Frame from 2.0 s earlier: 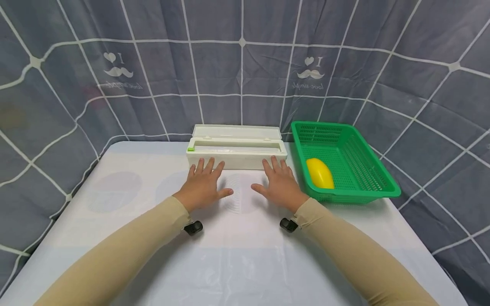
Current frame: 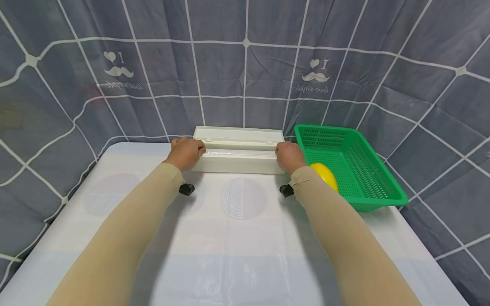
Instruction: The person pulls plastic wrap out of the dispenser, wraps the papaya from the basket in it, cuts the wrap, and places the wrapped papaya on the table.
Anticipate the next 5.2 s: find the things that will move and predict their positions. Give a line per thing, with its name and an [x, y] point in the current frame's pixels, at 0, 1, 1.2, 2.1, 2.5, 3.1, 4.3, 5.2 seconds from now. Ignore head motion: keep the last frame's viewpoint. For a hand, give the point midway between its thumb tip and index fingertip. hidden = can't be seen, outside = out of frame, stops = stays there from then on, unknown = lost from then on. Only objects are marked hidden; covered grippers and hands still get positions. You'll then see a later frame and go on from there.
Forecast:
clear plastic wrap: [240, 153] [241, 152] [241, 151] [243, 146] [244, 144] [245, 142] [246, 134] [247, 124]
left hand: [202, 151] [202, 149] [202, 146] [201, 138] [200, 134] [197, 128] [191, 114] [186, 100]
right hand: [276, 154] [281, 150] [281, 148] [286, 143] [290, 141] [296, 134] [306, 119] [317, 107]

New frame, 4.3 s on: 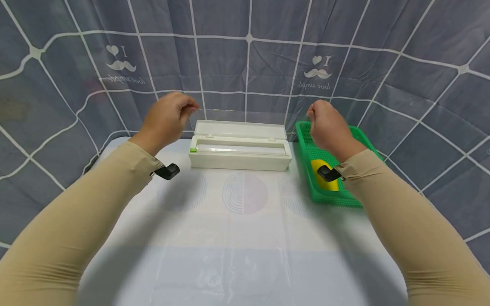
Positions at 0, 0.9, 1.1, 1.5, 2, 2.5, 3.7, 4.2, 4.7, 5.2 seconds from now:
clear plastic wrap: [248, 129] [250, 119] [250, 117] [250, 116] [248, 134] [245, 163] [243, 198] stops
left hand: [194, 108] [189, 94] [187, 90] [184, 86] [180, 114] [179, 170] [199, 229] [197, 228] [195, 224] [195, 224]
right hand: [308, 115] [319, 103] [322, 101] [329, 101] [334, 131] [325, 185] [295, 246] [293, 253] [293, 255] [298, 250]

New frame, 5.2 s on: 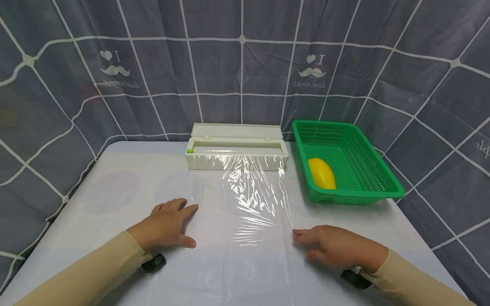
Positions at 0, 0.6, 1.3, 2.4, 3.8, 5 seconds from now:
yellow papaya: [322, 174] [322, 174] [321, 174] [323, 175] [325, 160] [260, 173]
right hand: [297, 250] [334, 165] [319, 172] [320, 170] [325, 155] [260, 169]

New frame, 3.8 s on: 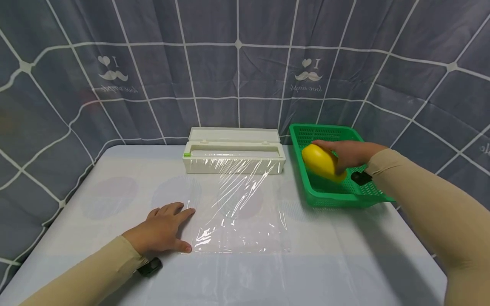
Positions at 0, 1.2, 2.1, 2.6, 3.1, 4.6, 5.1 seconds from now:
yellow papaya: [322, 163] [257, 176] [239, 195] [237, 198] [237, 202] [237, 205] [236, 207]
right hand: [322, 158] [256, 172] [239, 189] [237, 194] [236, 197] stops

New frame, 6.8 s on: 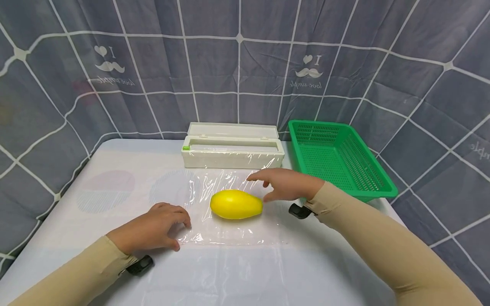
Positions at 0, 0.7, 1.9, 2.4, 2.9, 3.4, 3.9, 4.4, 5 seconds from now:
yellow papaya: [236, 205] [236, 205] [236, 205] [236, 200] [237, 190] [236, 187] stops
clear plastic wrap: [234, 198] [233, 199] [233, 193] [233, 187] [233, 178] stops
left hand: [181, 241] [181, 242] [182, 231] [182, 213] [183, 188] [186, 175] [187, 173] [186, 177] [189, 182]
right hand: [254, 194] [280, 243] [279, 231] [280, 209] [280, 189] [275, 177] [273, 174] [273, 178] [273, 181]

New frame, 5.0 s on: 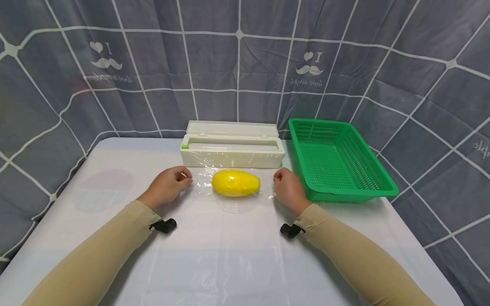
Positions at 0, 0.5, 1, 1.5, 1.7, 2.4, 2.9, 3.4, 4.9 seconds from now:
left hand: [188, 181] [188, 181] [195, 168] [226, 185] [226, 184] [226, 180] [226, 181] [225, 180] [224, 174]
right hand: [273, 179] [274, 180] [275, 181] [275, 174] [250, 177] [242, 183] [242, 183] unknown

